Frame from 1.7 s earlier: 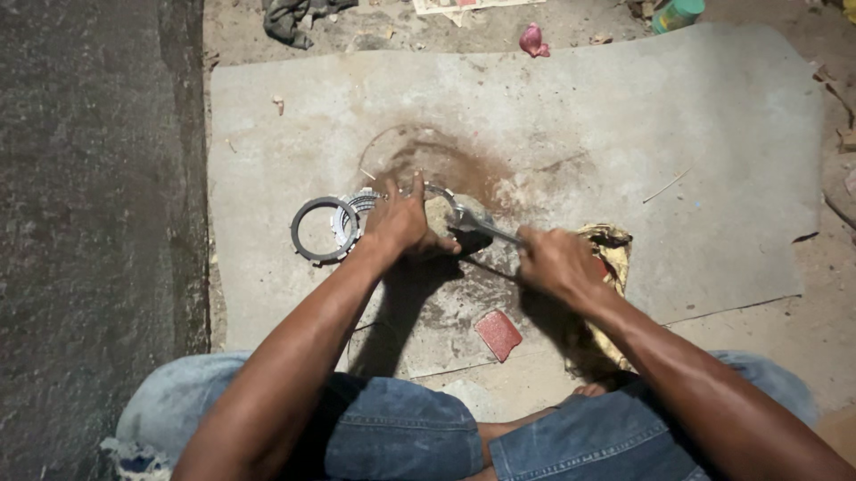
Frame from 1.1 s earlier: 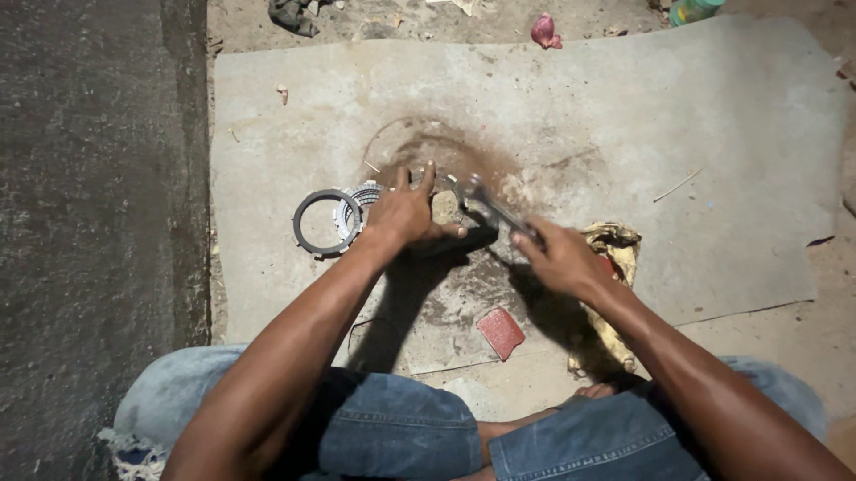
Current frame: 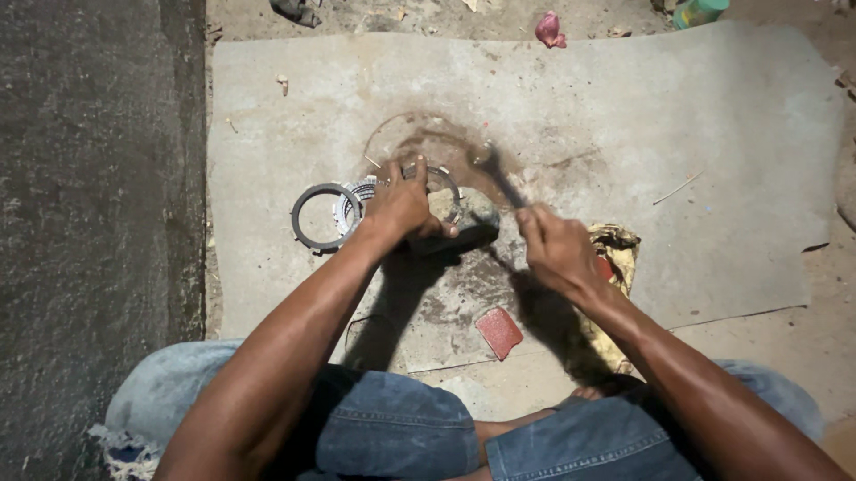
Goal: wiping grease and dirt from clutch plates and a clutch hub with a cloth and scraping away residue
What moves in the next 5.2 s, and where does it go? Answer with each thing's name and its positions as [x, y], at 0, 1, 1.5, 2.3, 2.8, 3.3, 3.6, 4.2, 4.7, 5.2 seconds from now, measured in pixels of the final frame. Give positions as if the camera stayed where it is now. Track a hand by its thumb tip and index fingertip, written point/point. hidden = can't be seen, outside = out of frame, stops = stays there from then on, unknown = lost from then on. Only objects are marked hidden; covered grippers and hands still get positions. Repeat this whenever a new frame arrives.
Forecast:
steel open-end wrench: [510, 192] [505, 199] [497, 217] [498, 209] [488, 231] [507, 200] [506, 203] [489, 232] [513, 197] [553, 193]
left hand: [435, 237]/[415, 155] [446, 240]/[415, 179] [458, 237]/[413, 157] [443, 238]/[412, 168] [443, 238]/[415, 158] [445, 238]/[412, 159] [444, 240]/[417, 157] [453, 246]/[419, 158] stops
right hand: [521, 216]/[524, 237] [521, 216]/[524, 242] [505, 229]/[515, 258] [511, 224]/[519, 254] [501, 235]/[512, 263] [519, 227]/[523, 251] [521, 222]/[523, 238] [508, 241]/[511, 249] [526, 220]/[521, 236] [540, 230]/[528, 236]

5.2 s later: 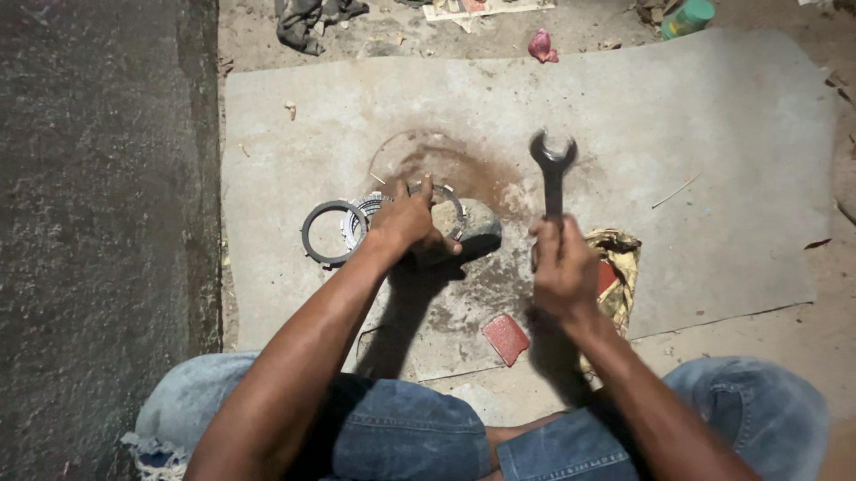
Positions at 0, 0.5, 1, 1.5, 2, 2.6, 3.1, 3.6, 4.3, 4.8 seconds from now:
steel open-end wrench: [552, 198] [491, 239] [504, 224] [547, 196] [499, 238] [529, 196] [516, 223] [498, 232] [488, 239] [519, 211]
right hand: [541, 233]/[530, 240] [509, 248]/[511, 257] [517, 242]/[516, 251] [536, 230]/[524, 236] [503, 247]/[501, 261] [527, 231]/[519, 240] [506, 246]/[509, 265] [514, 247]/[514, 261] [504, 254]/[508, 269] [523, 237]/[517, 247]

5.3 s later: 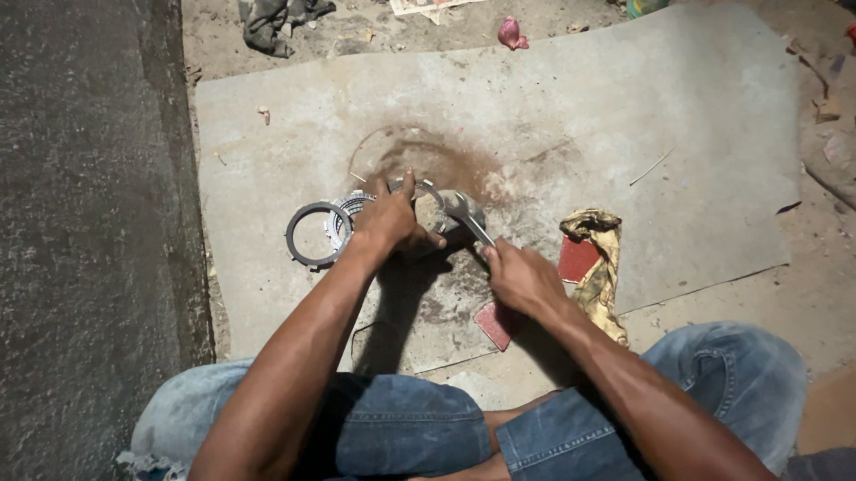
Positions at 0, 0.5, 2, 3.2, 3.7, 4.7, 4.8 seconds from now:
steel open-end wrench: [479, 232] [494, 207] [491, 219] [481, 225] [484, 223] [473, 228] [479, 223]
right hand: [493, 243]/[496, 257] [504, 230]/[506, 247] [492, 238]/[500, 257] [488, 243]/[485, 243] [502, 238]/[498, 246] [491, 239]/[494, 253] [494, 236]/[494, 250]

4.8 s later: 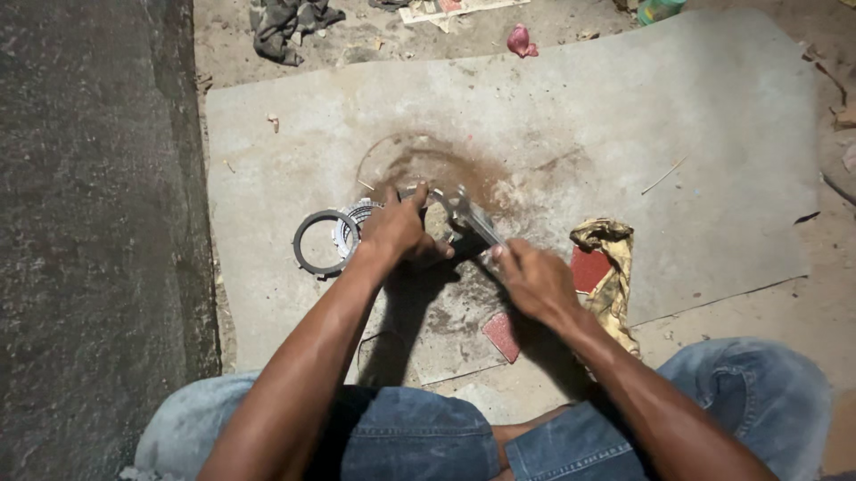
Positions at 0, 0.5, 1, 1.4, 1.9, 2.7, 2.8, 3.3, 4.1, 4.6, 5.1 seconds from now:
steel open-end wrench: [487, 232] [517, 203] [483, 239] [490, 231] [502, 214] [481, 239] [491, 223] [480, 235] [519, 227] [497, 230] [489, 238]
left hand: [447, 258]/[423, 178] [444, 259]/[424, 181] [447, 256]/[423, 178] [445, 259]/[420, 178] [439, 257]/[423, 177] [439, 257]/[421, 175] [443, 257]/[420, 177] [445, 255]/[421, 176] [438, 255]/[427, 168] [441, 257]/[413, 173] [440, 240]/[398, 173]
right hand: [503, 246]/[502, 260] [520, 234]/[515, 246] [499, 254]/[505, 265] [506, 243]/[513, 263] [505, 243]/[502, 256] [494, 254]/[506, 273] [502, 240]/[506, 256] [491, 249]/[499, 264] [515, 247]/[524, 248] [506, 251]/[505, 239] [501, 254]/[505, 250]

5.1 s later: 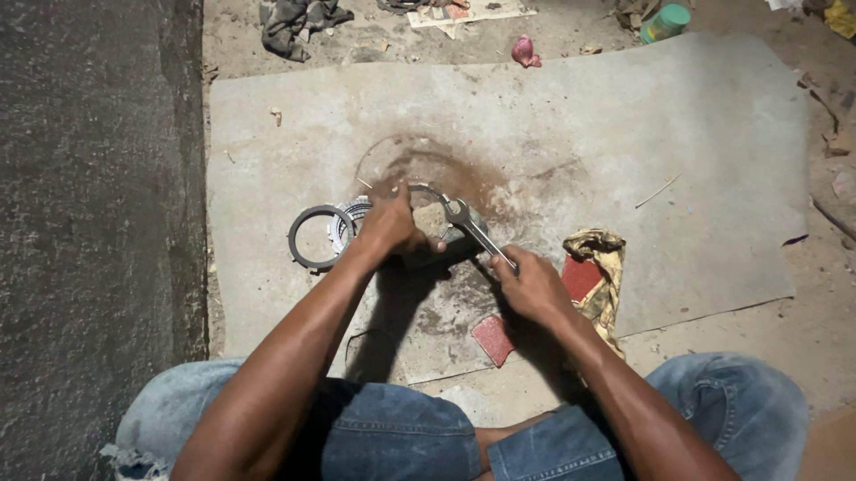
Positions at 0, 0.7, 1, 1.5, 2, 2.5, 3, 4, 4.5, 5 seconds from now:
steel open-end wrench: [486, 242] [508, 209] [496, 230] [526, 199] [484, 237] [493, 225] [535, 205] [505, 216] [478, 244] [507, 214]
right hand: [497, 259]/[500, 255] [519, 242]/[512, 247] [513, 247]/[510, 257] [524, 234]/[514, 246] [497, 248]/[499, 268] [504, 243]/[506, 252] [527, 239]/[516, 249] [509, 249]/[506, 266] [490, 261]/[498, 283] [509, 245]/[510, 265]

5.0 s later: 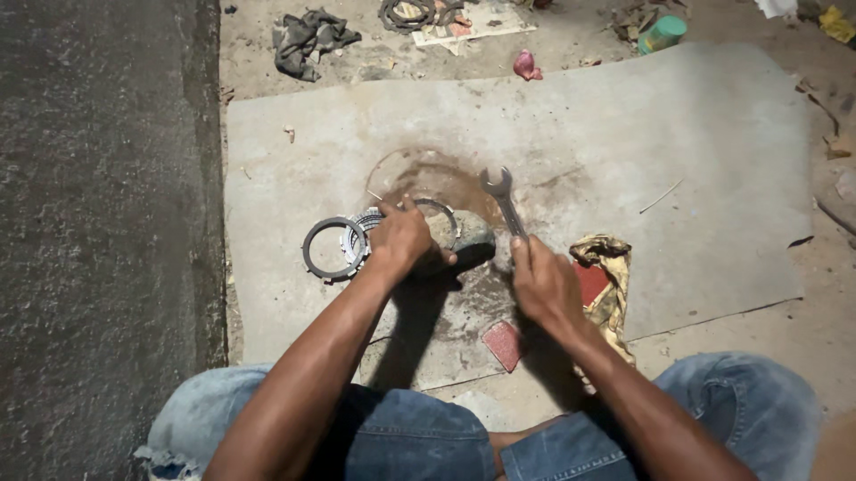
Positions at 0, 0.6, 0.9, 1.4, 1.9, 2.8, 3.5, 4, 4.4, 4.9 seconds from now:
steel open-end wrench: [512, 219] [497, 226] [484, 247] [519, 205] [481, 249] [531, 199] [516, 207] [496, 243] [487, 247] [514, 213]
right hand: [515, 249]/[516, 269] [509, 249]/[510, 269] [498, 259]/[501, 278] [521, 237]/[514, 252] [501, 259]/[502, 269] [532, 230]/[523, 238] [520, 238]/[515, 247] [502, 254]/[504, 272] [502, 260]/[507, 271] [519, 245]/[514, 255]

